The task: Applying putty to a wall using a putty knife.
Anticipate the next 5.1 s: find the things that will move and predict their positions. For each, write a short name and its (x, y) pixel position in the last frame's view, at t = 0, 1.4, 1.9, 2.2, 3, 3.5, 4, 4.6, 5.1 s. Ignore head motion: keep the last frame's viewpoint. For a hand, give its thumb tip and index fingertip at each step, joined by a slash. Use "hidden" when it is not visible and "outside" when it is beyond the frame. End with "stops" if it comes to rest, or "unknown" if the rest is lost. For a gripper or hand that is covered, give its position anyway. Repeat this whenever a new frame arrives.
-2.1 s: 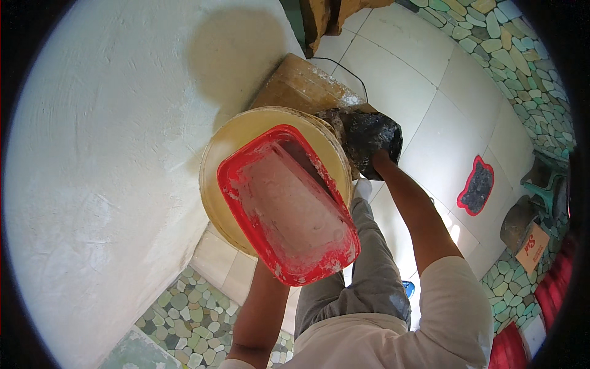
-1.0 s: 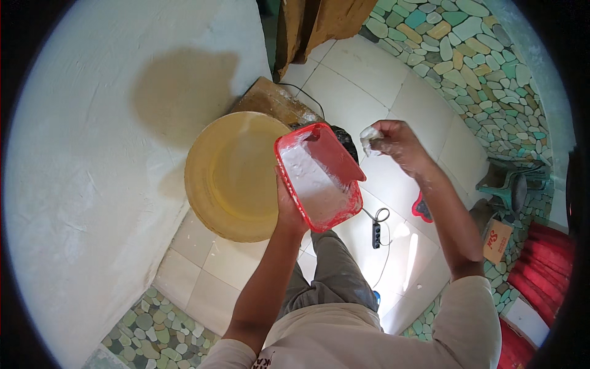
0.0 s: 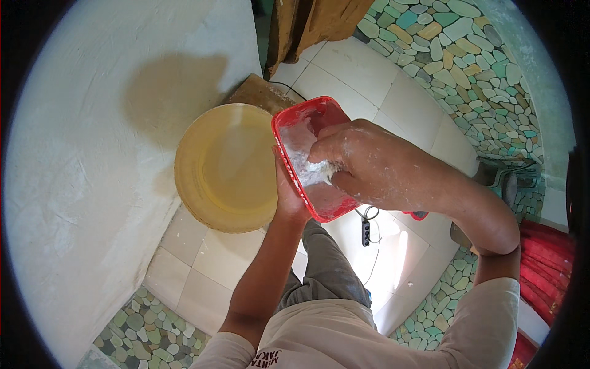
red plastic tub: (313, 159) (297, 157) (303, 156) (308, 153) (312, 151) (251, 172) hidden hidden hidden
red plastic putty scraper: (330, 120) hidden hidden hidden (334, 130) (261, 154) hidden hidden hidden
black plastic bag: (326, 136) (326, 136) (326, 136) (326, 136) (326, 136) (326, 136) (316, 144) (318, 146) (320, 149)
left hand: (272, 147)/(309, 130) (255, 145)/(289, 124) (262, 141)/(298, 122) (269, 139)/(303, 122) (276, 138)/(309, 122) (231, 157)/(260, 133) unknown
right hand: (347, 176)/(327, 165) (305, 142)/(285, 131) (315, 145)/(297, 129) (318, 144)/(298, 127) (375, 83)/(362, 77) (335, 144)/(335, 145) (313, 150)/(316, 140) (309, 155)/(312, 144) (315, 158)/(316, 150)

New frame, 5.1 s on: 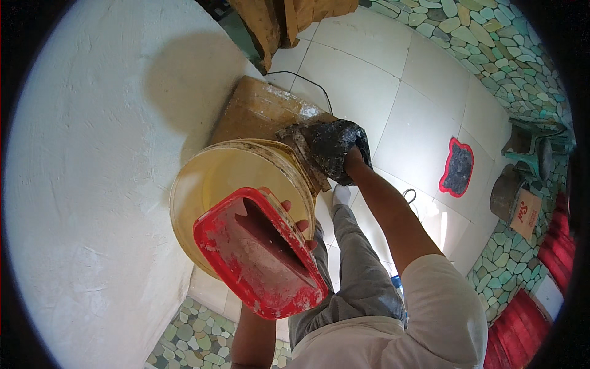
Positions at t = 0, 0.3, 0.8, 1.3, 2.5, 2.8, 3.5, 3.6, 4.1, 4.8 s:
red plastic tub: hidden hidden hidden hidden hidden hidden (264, 253) (263, 254) (293, 236) (290, 251)
red plastic putty scraper: hidden hidden hidden hidden hidden hidden (278, 230) (277, 229) (309, 210) (280, 205)
black plastic bag: (338, 148) (336, 149) (330, 147) (322, 133) (316, 142) (318, 141) (315, 142) (310, 143) (321, 162) (321, 162)
right hand: (336, 152)/(336, 143) (315, 145)/(315, 136) (295, 140)/(295, 133) (290, 133)/(292, 123) (310, 148)/(309, 140) (311, 147)/(310, 137) (309, 138)/(307, 128) (312, 133)/(311, 123) (336, 145)/(339, 138) (311, 345)/(278, 319)

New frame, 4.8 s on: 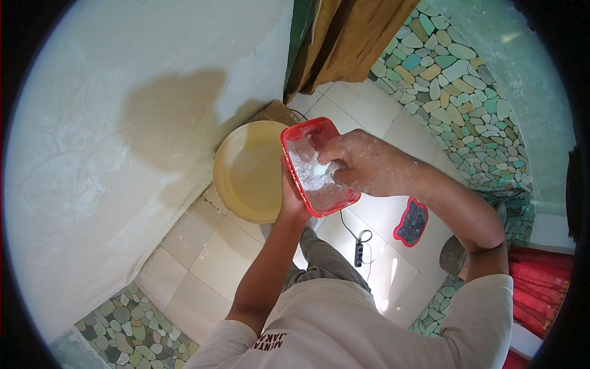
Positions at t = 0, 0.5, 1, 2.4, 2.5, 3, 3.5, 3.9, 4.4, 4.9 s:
red plastic tub: (318, 169) (320, 170) (317, 176) hidden hidden hidden hidden (230, 175) (186, 225) (187, 305)
red plastic putty scraper: (324, 140) hidden hidden hidden hidden hidden hidden (254, 159) (189, 204) (176, 298)
right hand: (344, 176)/(329, 165) (335, 158)/(312, 151) (331, 156)/(313, 157) (232, 167)/(228, 161) (221, 169)/(228, 162) (194, 158)/(196, 156) (203, 160)/(199, 157) (191, 145)/(192, 142) (262, 132)/(257, 137) (270, 174)/(269, 175)

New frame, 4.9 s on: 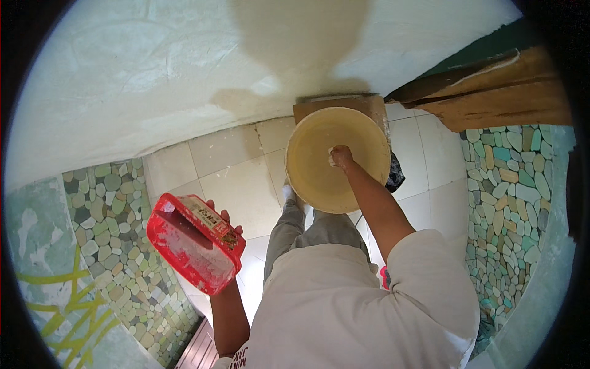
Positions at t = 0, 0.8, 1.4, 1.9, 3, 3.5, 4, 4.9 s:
red plastic tub: (196, 243) (199, 248) (201, 249) (202, 249) (216, 238) (241, 212) (255, 212) (281, 196)
red plastic putty scraper: (189, 231) (191, 237) (194, 240) (195, 238) (224, 216) (252, 189) (269, 190) (281, 190)
left hand: (177, 247)/(189, 206) (181, 251)/(195, 210) (185, 247)/(199, 208) (191, 252)/(199, 208) (196, 241)/(217, 205) (212, 223)/(232, 193) (216, 210)/(245, 184) (231, 197)/(265, 168)
right hand: (325, 154)/(324, 154) (338, 156)/(336, 158) (342, 163)/(344, 161) (335, 161)/(338, 159) (341, 135)/(334, 138) (344, 157)/(343, 154) (345, 147)/(342, 135) (290, 195)/(302, 183)

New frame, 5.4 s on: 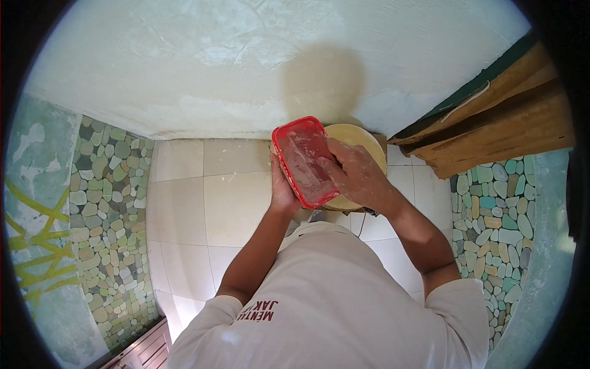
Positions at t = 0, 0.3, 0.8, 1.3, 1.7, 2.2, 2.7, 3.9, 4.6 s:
red plastic tub: (306, 162) (310, 161) (306, 156) (301, 151) (296, 155) (201, 165) (135, 193) (90, 157) (88, 147)
red plastic putty scraper: (315, 153) (317, 152) (313, 146) (305, 140) (294, 141) (189, 152) (119, 187) (73, 153) (79, 141)
right hand: (324, 161)/(325, 154) (326, 158)/(330, 155) (316, 157)/(319, 152) (311, 148)/(316, 147) (302, 148)/(308, 140) (195, 160)/(204, 154) (123, 184)/(123, 178) (74, 154)/(77, 151) (79, 147)/(80, 141)

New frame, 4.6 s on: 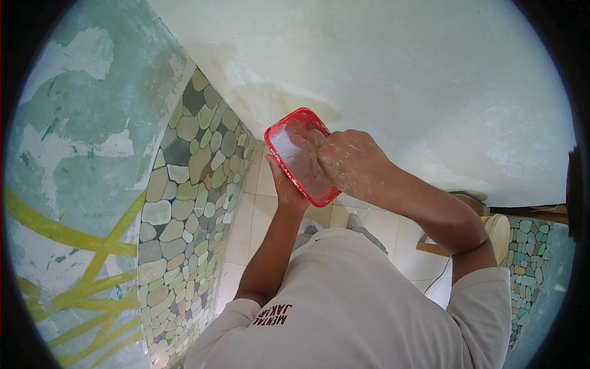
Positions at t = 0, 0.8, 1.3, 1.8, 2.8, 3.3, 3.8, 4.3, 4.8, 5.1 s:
red plastic tub: (302, 158) (312, 149) (356, 157) (412, 181) (451, 222) (445, 221) (445, 225) (450, 226) (455, 229) (461, 226)
red plastic putty scraper: (313, 144) (319, 143) (373, 146) (432, 188) (469, 218) (472, 228) (468, 241) (475, 239) (472, 236) (486, 239)
left hand: (265, 155)/(298, 132) (280, 143)/(312, 130) (324, 141)/(357, 132) (395, 165)/(422, 163) (447, 205)/(460, 200) (438, 208)/(455, 201) (440, 211)/(454, 206) (445, 213)/(459, 209) (451, 215)/(467, 210) (458, 211)/(473, 206)
right hand: (325, 162)/(316, 145) (324, 156)/(325, 146) (378, 164)/(380, 150) (436, 201)/(435, 193) (469, 230)/(469, 219) (469, 239)/(471, 230) (468, 251)/(470, 240) (472, 250)/(476, 240) (471, 245)/(473, 238) (486, 247)/(488, 244)

